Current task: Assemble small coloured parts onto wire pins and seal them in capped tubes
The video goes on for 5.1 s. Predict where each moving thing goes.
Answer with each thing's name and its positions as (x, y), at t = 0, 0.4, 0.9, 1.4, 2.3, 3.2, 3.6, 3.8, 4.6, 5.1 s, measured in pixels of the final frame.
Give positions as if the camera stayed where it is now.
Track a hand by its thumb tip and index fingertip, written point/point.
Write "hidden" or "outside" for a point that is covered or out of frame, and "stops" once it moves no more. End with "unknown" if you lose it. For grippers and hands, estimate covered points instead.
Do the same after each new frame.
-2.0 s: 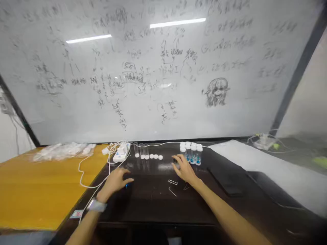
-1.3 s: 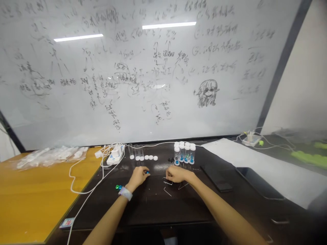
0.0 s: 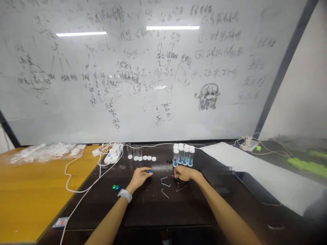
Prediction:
thin metal wire pin: (174, 176) (155, 160) (154, 167) (153, 168) (149, 164) (152, 164) stops
right hand: (177, 178)/(177, 178) (157, 159)/(155, 160) (155, 162)/(154, 162) (155, 163)/(153, 162) (150, 191)/(149, 192) (154, 167)/(153, 169) (153, 168)/(152, 171) stops

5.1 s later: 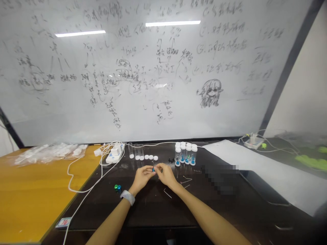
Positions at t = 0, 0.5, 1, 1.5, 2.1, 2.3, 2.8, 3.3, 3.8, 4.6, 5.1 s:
small silver hex key: hidden hidden (164, 179) (165, 178) (158, 169) (158, 169) (159, 168) (158, 169) stops
right hand: (156, 168)/(155, 171) (156, 168)/(156, 171) (162, 171)/(163, 173) (166, 176)/(164, 177) (156, 166)/(158, 166) (157, 166)/(158, 166) (157, 168)/(156, 169) (157, 170)/(157, 172) (157, 170)/(157, 172) (156, 166)/(157, 169) (157, 166)/(158, 167)

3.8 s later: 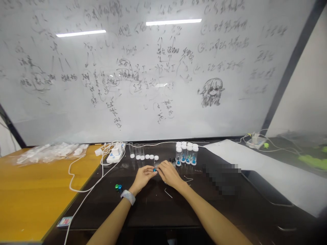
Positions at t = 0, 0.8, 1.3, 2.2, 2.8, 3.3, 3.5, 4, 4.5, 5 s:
small shiny blue part: (154, 170) (154, 170) (153, 169) (148, 167) (150, 167) stops
thin metal wire pin: (154, 165) (153, 165) (152, 166) (146, 166) (142, 166) (144, 166) (144, 166) (145, 165) stops
small silver hex key: (158, 169) (158, 170) (157, 170) (162, 175) (163, 176) (163, 176) (163, 176) hidden hidden hidden
left hand: (157, 173)/(155, 169) (156, 173)/(154, 169) (155, 172)/(153, 168) (150, 166)/(148, 165) (149, 166)/(149, 164) (149, 166)/(149, 165) (149, 166)/(148, 164) (150, 167)/(149, 164) stops
right hand: (158, 169)/(158, 172) (156, 166)/(158, 168) (157, 166)/(159, 167) (165, 173)/(165, 173) (167, 160)/(164, 160) (159, 163)/(157, 163) (159, 164)/(159, 162) (156, 162)/(154, 162) (155, 165)/(155, 163) (155, 165)/(156, 164)

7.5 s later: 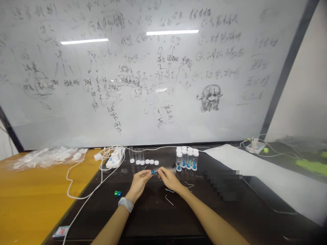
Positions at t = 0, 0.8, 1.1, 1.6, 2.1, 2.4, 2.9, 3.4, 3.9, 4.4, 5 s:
right hand: (159, 171)/(158, 176) (157, 175)/(156, 169) (159, 171)/(157, 175) (158, 173)/(156, 171) (158, 173)/(156, 171) (159, 175)/(157, 169) (158, 174)/(157, 170) (159, 173)/(158, 172) (160, 172)/(158, 174) stops

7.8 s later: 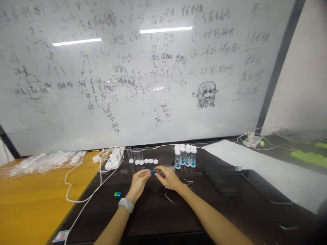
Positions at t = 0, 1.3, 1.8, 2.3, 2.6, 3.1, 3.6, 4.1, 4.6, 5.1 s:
small shiny blue part: (152, 171) (152, 172) (152, 172) (153, 172) (153, 172) (153, 173) (154, 173) (152, 177) (159, 173) (159, 173)
thin metal wire pin: (146, 170) (146, 170) (146, 171) (147, 171) (147, 171) (147, 171) (148, 172) (150, 170) (162, 166) (162, 165)
small black part: (155, 171) (155, 171) (155, 171) (155, 171) (155, 172) (155, 172) (155, 173) (153, 180) (158, 175) (158, 175)
left hand: (150, 173)/(149, 171) (150, 173)/(149, 171) (150, 173)/(149, 171) (151, 174)/(150, 171) (151, 173)/(149, 171) (151, 174)/(150, 171) (152, 174)/(151, 171) (153, 174)/(155, 169) (149, 161)/(145, 155) (142, 152)/(142, 154)
right hand: (157, 175)/(155, 170) (157, 174)/(155, 171) (157, 174)/(155, 172) (158, 173)/(156, 174) (157, 175)/(155, 172) (157, 173)/(155, 173) (156, 175)/(154, 173) (157, 168)/(156, 165) (163, 161)/(162, 163) (163, 160)/(163, 162)

